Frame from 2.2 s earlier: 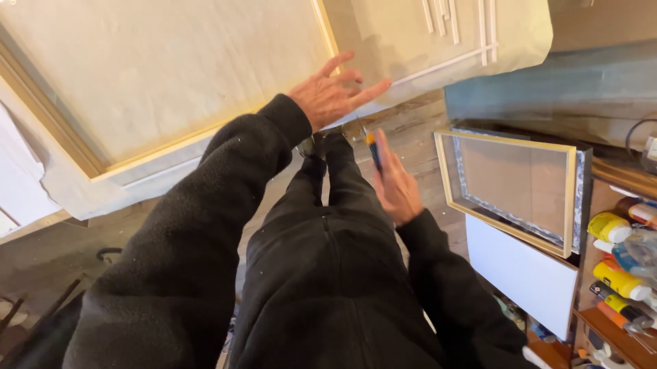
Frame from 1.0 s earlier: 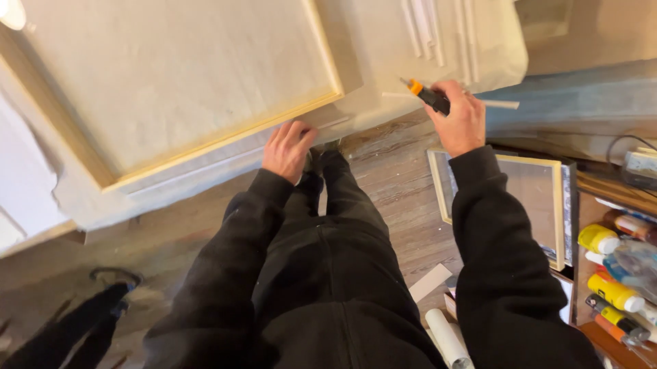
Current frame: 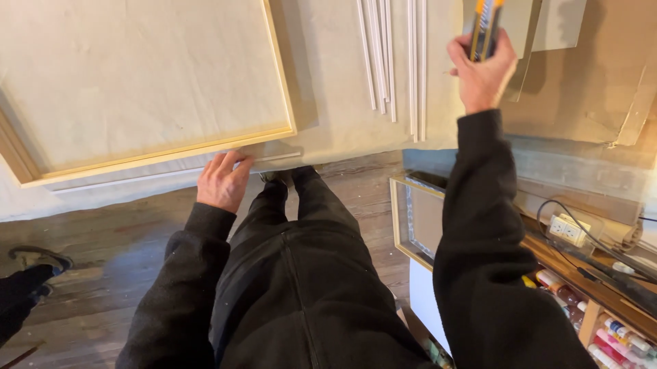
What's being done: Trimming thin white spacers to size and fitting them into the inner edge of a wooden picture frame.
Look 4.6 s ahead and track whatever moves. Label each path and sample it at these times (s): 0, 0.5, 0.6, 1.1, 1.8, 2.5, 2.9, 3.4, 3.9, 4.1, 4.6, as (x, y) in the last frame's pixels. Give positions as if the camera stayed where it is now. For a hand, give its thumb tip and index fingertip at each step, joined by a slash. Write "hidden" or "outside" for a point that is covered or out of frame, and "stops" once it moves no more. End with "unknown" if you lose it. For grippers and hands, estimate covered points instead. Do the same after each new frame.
yellow and black utility knife: (486, 26) (348, 145) (334, 160) (174, 306) outside outside outside outside outside outside outside
long thin white spacer strip: (180, 172) (190, 180) (175, 207) outside outside outside outside outside outside outside outside
left hand: (243, 165)/(249, 159) (251, 166)/(252, 165) (238, 187)/(240, 182) outside/(65, 353) outside outside outside outside outside outside outside
right hand: (453, 42)/(468, 34) (315, 171)/(335, 163) (294, 183)/(315, 173) (129, 324)/(162, 314) outside outside outside outside outside outside outside

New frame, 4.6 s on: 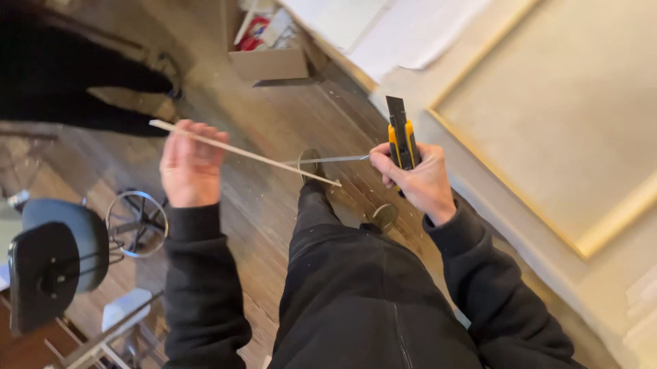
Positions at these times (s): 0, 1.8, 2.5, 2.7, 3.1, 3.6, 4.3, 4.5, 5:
yellow and black utility knife: (402, 144) outside outside (225, 61) (461, 162) outside outside outside (644, 284)
long thin white spacer strip: (244, 153) hidden hidden (135, 111) (320, 121) (528, 208) stops
right hand: (372, 158)/(376, 155) outside outside (207, 73)/(219, 66) (423, 163)/(430, 158) (637, 305)/(642, 308) (621, 276)/(631, 281) (626, 269)/(632, 271) (608, 273)/(617, 274)

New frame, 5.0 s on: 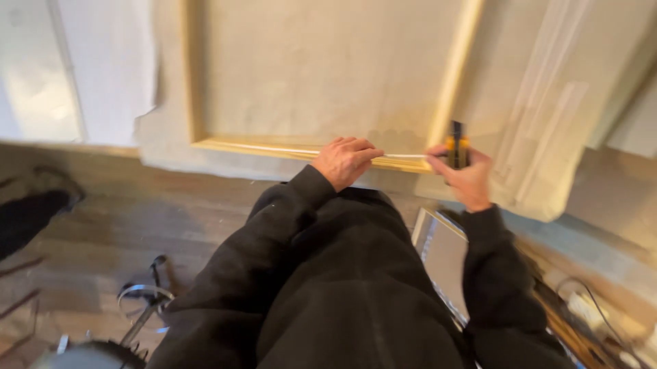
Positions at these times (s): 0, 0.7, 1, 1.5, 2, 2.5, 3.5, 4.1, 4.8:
yellow and black utility knife: (457, 149) (464, 159) (461, 158) (459, 152) (448, 154) (439, 158) (433, 158) stops
long thin white spacer strip: (323, 153) (325, 142) (324, 138) (321, 143) (316, 143) (316, 144) (314, 140) (311, 144) (316, 143)
left hand: (367, 160)/(378, 154) (377, 150)/(386, 153) (373, 149)/(383, 152) (368, 152)/(379, 154) (367, 153)/(369, 153) (368, 154)/(367, 155) (366, 151)/(364, 153) (366, 149)/(363, 155) (331, 150)/(335, 149)
right hand: (425, 159)/(434, 153) (443, 164)/(446, 162) (440, 162)/(442, 160) (439, 161)/(439, 156) (441, 169)/(440, 162) (437, 171)/(436, 163) (433, 171)/(435, 162) stops

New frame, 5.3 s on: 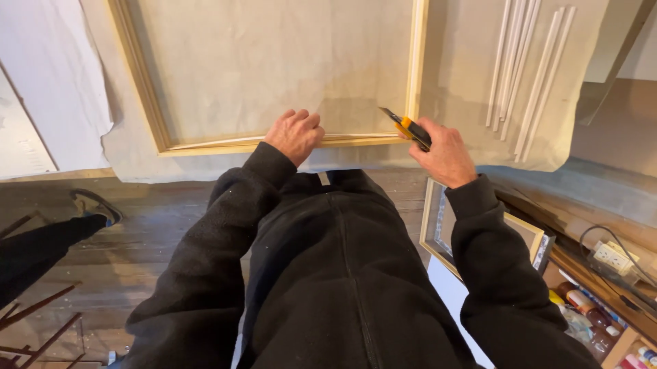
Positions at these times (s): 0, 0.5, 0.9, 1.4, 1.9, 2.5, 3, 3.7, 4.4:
yellow and black utility knife: (412, 130) (423, 126) (460, 136) (464, 169) (450, 199) (444, 193) (436, 195) (433, 190) (431, 191)
long thin white spacer strip: (284, 136) (290, 138) (302, 143) (322, 165) (345, 161) (343, 164) (351, 165) stops
left hand: (314, 130)/(311, 136) (322, 136)/(319, 131) (325, 144)/(327, 137) (356, 170)/(360, 167) (368, 165)/(372, 165) (426, 163)/(434, 160) (430, 164)/(437, 164) (427, 169)/(439, 164) (423, 171)/(436, 165)
right hand: (410, 145)/(414, 132) (411, 140)/(421, 129) (428, 143)/(438, 144) (437, 167)/(446, 173) (434, 201)/(452, 194) (434, 198)/(451, 181) (427, 202)/(446, 181) (425, 197)/(441, 177) (424, 198)/(437, 177)

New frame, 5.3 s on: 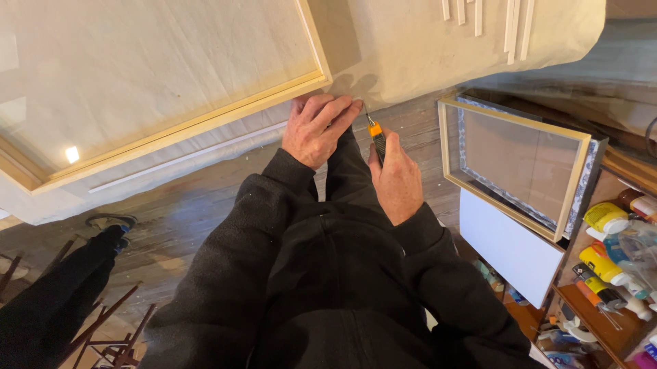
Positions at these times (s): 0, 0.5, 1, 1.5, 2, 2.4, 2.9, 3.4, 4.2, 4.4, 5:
yellow and black utility knife: (378, 139) (376, 139) (375, 136) (400, 149) (396, 108) (396, 119) (417, 111) (385, 55) (334, 55) (320, 62) (336, 76)
long thin white spacer strip: (228, 142) (225, 142) (225, 144) (224, 142) (218, 145) (217, 141) (236, 150) (204, 109) (188, 118) (171, 132) (166, 120)
left hand: (340, 113)/(364, 102) (338, 114)/(362, 101) (341, 112)/(359, 102) (334, 114)/(343, 104) (300, 126)/(307, 117) (300, 132)/(306, 127) (288, 148)/(285, 128) (254, 110)/(242, 86) (252, 111)/(246, 83) (241, 117)/(245, 98) (254, 94)/(257, 103)
right hand: (371, 145)/(380, 129) (372, 145)/(379, 130) (367, 144)/(375, 132) (375, 147)/(388, 141) (383, 110)/(385, 107) (364, 123)/(375, 115) (373, 107)/(386, 99) (343, 59)/(340, 55) (308, 70)/(306, 61) (305, 81)/(312, 49) (326, 89)/(309, 81)

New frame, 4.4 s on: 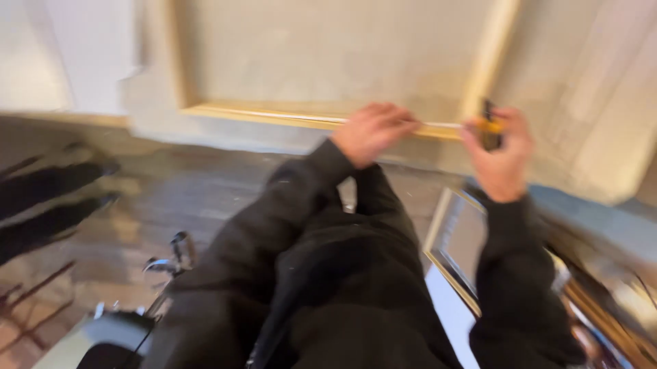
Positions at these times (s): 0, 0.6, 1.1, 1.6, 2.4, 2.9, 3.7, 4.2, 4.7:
yellow and black utility knife: (490, 128) (491, 142) (477, 139) (493, 133) (475, 135) (471, 135) (482, 135) (485, 135) (533, 158)
long thin white spacer strip: (334, 121) (335, 110) (327, 116) (325, 118) (333, 118) (324, 118) (324, 117) (324, 119) (353, 137)
left hand: (405, 137)/(419, 126) (408, 123)/(406, 130) (405, 123)/(402, 131) (363, 121)/(349, 124) (367, 126)/(361, 128) (292, 129)/(288, 119) (342, 117)/(329, 118) (335, 113)/(327, 114) (335, 135)/(334, 125)
right hand: (464, 134)/(491, 118) (474, 146)/(470, 136) (469, 148)/(465, 137) (478, 144)/(479, 137) (452, 148)/(464, 136) (453, 147)/(461, 139) (457, 149)/(470, 130) (456, 145)/(471, 132) (491, 154)/(508, 154)

